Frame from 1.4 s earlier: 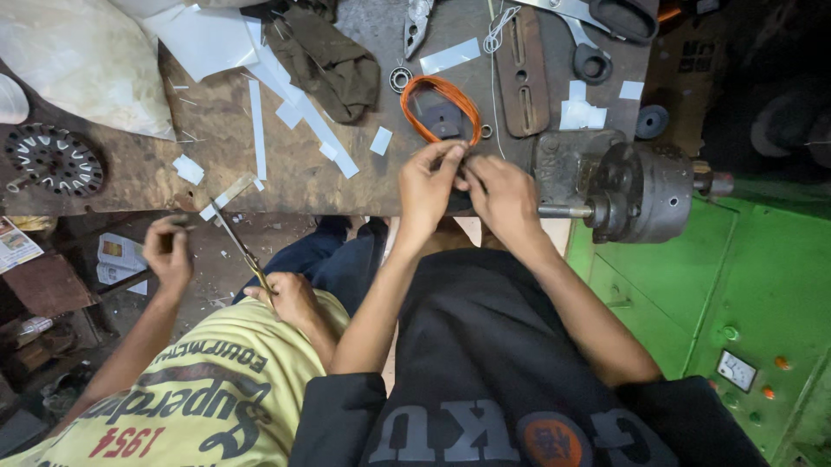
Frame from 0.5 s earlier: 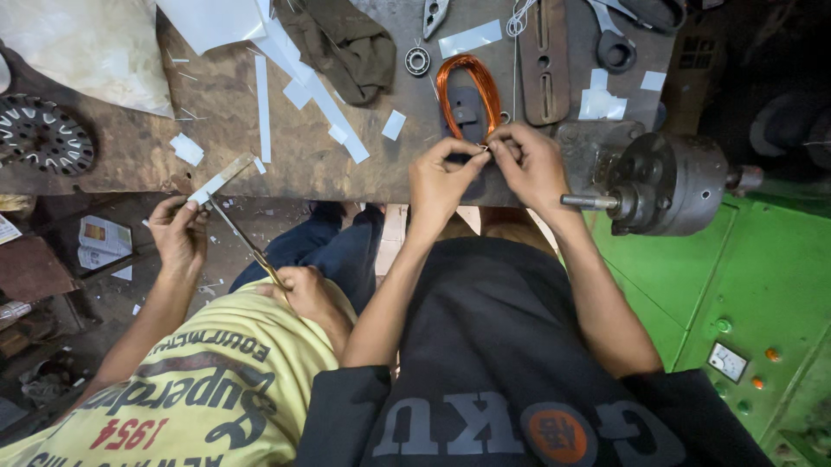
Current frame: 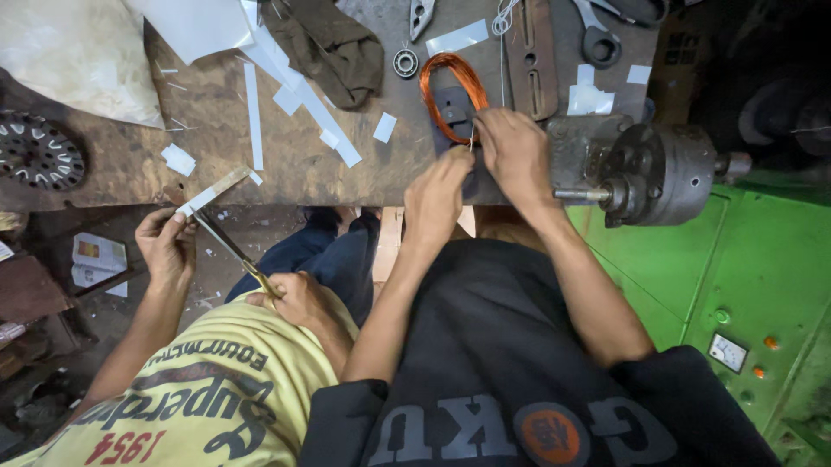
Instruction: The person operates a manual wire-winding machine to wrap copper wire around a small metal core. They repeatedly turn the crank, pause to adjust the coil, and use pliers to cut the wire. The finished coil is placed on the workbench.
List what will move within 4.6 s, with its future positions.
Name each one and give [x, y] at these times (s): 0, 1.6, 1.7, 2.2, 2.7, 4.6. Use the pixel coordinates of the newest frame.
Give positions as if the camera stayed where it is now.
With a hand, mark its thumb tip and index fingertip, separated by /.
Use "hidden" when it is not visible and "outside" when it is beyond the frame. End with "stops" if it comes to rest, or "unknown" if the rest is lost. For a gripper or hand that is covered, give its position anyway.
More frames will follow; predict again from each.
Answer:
copper wire coil: [453, 97] [485, 131] [485, 131] [489, 131] [499, 120] [502, 121]
black-handled scissors: [592, 13] [661, 31] [664, 81] [676, 330] [522, 235] [609, 257]
piece of white string: [503, 84] [562, 142] [560, 147] [561, 152] [550, 158] [529, 147]
left hand: [456, 177]/[470, 156] [494, 192]/[496, 170] [498, 189]/[496, 174] [483, 185]/[480, 175] [481, 172]/[475, 165] [480, 83]/[446, 68]
right hand: [481, 126]/[482, 118] [262, 284]/[273, 272] [260, 290]/[271, 292] [469, 358]/[447, 312] [570, 274]/[503, 255] [617, 334]/[579, 260]

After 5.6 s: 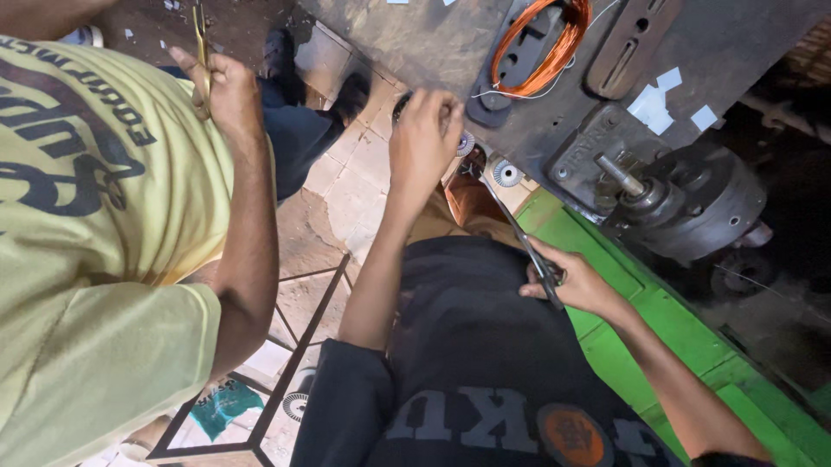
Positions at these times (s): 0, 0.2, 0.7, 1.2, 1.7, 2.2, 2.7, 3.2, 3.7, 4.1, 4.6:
copper wire coil: [539, 45] [539, 45] [539, 45] [539, 45] [539, 45] [539, 45] outside outside [636, 5] [196, 179] [252, 125]
black-handled scissors: [526, 243] [528, 233] [495, 213] [477, 214] [514, 252] outside outside stops
dark winding former with core: [517, 62] [517, 62] [517, 62] [517, 62] [517, 62] [517, 62] outside [489, 6] [504, 39] stops
left hand: [462, 108]/[456, 105] [452, 144]/[452, 134] [436, 193]/[435, 184] [425, 208]/[423, 200] [416, 213]/[411, 208] [522, 33]/[489, 21] [513, 24]/[494, 20] [471, 53]/[440, 24] [480, 193]/[481, 184] [552, 243]/[559, 239] [577, 278]/[582, 271]
right hand: [526, 294]/[526, 235] [525, 284]/[522, 224] [498, 271]/[495, 204] [485, 276]/[477, 200] [535, 318]/[514, 241] [816, 8]/outside outside outside outside [171, 157]/[180, 148] [240, 105]/[267, 94]

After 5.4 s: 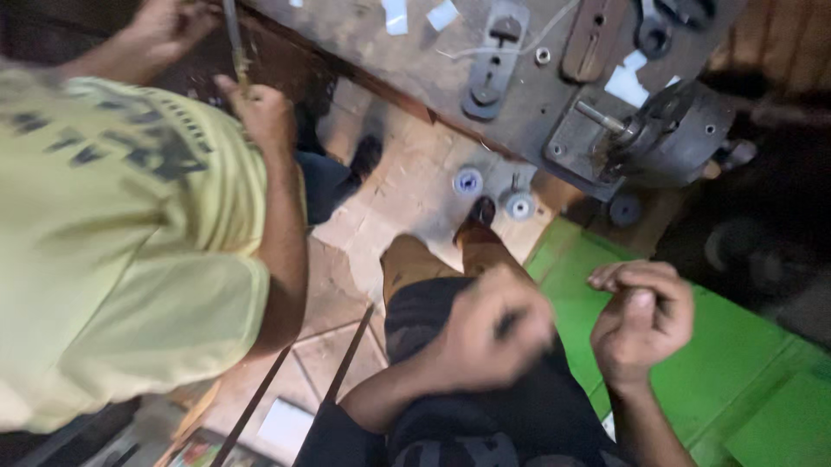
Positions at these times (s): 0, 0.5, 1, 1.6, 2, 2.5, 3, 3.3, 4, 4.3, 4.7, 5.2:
brown slotted plate: [596, 26] [596, 26] [596, 26] [519, 37] [462, 41] [450, 80] [483, 143] [519, 83] [620, 63] [638, 78] [626, 74] [626, 68]
dark winding former with core: [495, 60] [495, 60] [495, 60] [495, 60] [448, 70] [478, 84] [509, 97] [528, 105] [611, 113] [633, 122] [642, 122] [644, 112]
piece of white string: [522, 51] [522, 51] [486, 49] hidden hidden hidden hidden hidden outside stops
left hand: [546, 309]/[537, 307] [360, 121]/[364, 117] outside [173, 12]/[171, 2] outside [421, 56]/[420, 33] [468, 133]/[473, 115] [505, 66]/[538, 58] [618, 13]/[645, 54] [627, 28]/outside [552, 12]/outside [543, 18]/outside
right hand: [640, 289]/[626, 279] [558, 214]/[553, 206] [524, 20]/outside [486, 53]/[552, 20] [432, 48]/[492, 4] [454, 92]/[483, 74] [475, 157]/[482, 145] [504, 104]/[549, 97] [596, 85]/[688, 87] [612, 72]/[688, 82] [612, 68]/[682, 85] [611, 63]/[683, 79]

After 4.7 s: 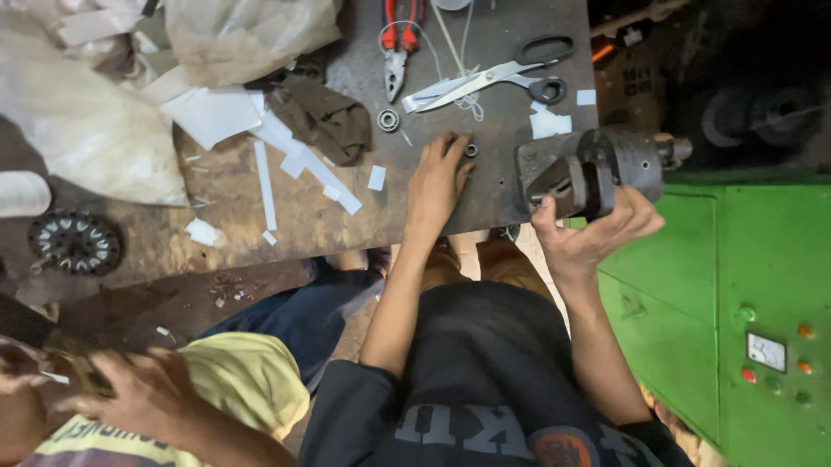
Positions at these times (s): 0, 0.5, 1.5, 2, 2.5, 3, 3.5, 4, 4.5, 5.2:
dark winding former with core: [597, 175] [593, 175] [602, 172] [605, 180] [607, 178] [607, 177] [611, 179] [605, 184] [625, 186] [633, 194]
small metal nut: [470, 150] [470, 150] [524, 189] [518, 182] [525, 186] [523, 185] [516, 183] hidden hidden hidden
winding machine crank handle: [674, 150] [674, 150] [674, 150] [674, 150] [674, 150] [674, 150] [674, 150] [674, 150] [655, 146] [669, 154]
left hand: [470, 168]/[467, 137] [467, 181]/[459, 157] [531, 205]/[530, 182] [524, 199]/[524, 187] [533, 209]/[536, 180] [538, 210]/[525, 163] [530, 194]/[527, 182] [539, 185]/[547, 150] [541, 184]/[546, 150] [549, 191]/[552, 164]
right hand: [545, 197]/[608, 185] [540, 196]/[605, 184] [543, 193]/[605, 185] [544, 193]/[607, 188] [545, 194]/[603, 190] [544, 192]/[604, 185] [549, 189]/[606, 182] [557, 216]/[607, 185] [640, 146]/[633, 133] [650, 133]/[656, 119]

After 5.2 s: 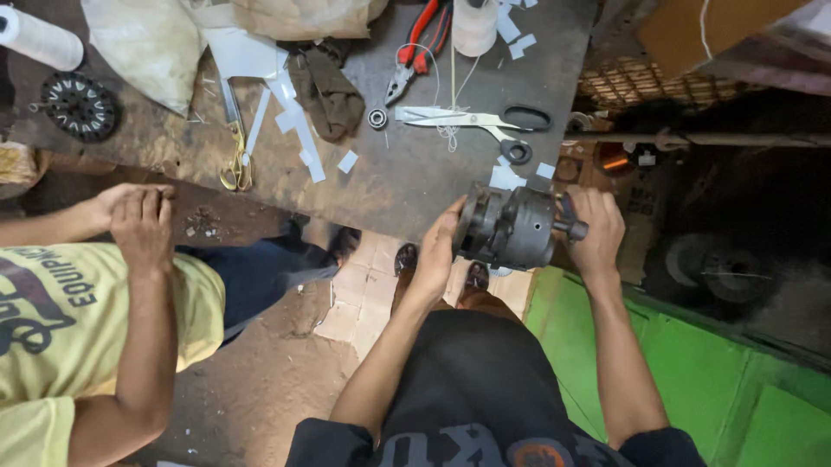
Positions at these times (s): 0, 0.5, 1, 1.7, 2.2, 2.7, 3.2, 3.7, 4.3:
dark winding former with core: [488, 224] [491, 229] [495, 224] [488, 233] [479, 232] [476, 230] [479, 240] stops
winding machine crank handle: [571, 223] [574, 222] [588, 224] [578, 229] [577, 197] [570, 198] [593, 216] [563, 277] [562, 249]
left hand: [449, 213]/[469, 196] [449, 217]/[470, 200] [454, 211]/[480, 200] [445, 228]/[462, 207] [439, 227]/[460, 207] [434, 219]/[457, 206] [446, 234]/[439, 197] [443, 231]/[443, 197] [439, 229]/[440, 195]
right hand: [562, 200]/[568, 190] [560, 202]/[570, 186] [570, 211]/[568, 199] [559, 207]/[560, 196] [596, 171]/[595, 154] [580, 169]/[581, 149] [618, 197]/[617, 178] [567, 332]/[562, 316] [549, 261]/[550, 243]

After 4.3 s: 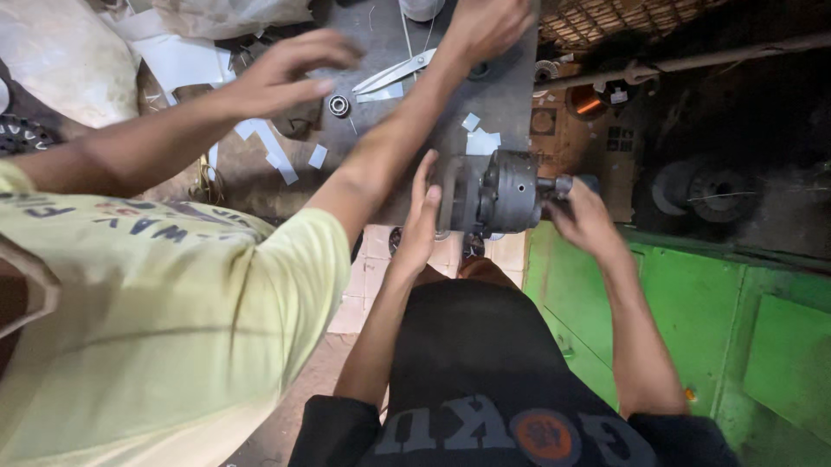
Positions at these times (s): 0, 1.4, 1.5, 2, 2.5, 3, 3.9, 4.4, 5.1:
winding machine crank handle: [560, 192] [551, 179] [550, 173] [570, 133] [563, 213] [556, 215] [562, 208] [570, 201] [571, 187]
left hand: [434, 190]/[428, 156] [429, 186]/[427, 154] [430, 182]/[425, 149] [428, 173]/[425, 141] [430, 172]/[439, 144] [432, 175]/[447, 148] [436, 173]/[442, 147] [422, 197]/[421, 170] [438, 207]/[440, 188]
right hand: [548, 207]/[547, 187] [540, 153]/[541, 141] [544, 143]/[542, 128] [595, 53]/[593, 24] [579, 248]/[577, 211] [546, 260]/[566, 254] [573, 222]/[563, 232] [566, 226]/[562, 238] [553, 209]/[551, 193]

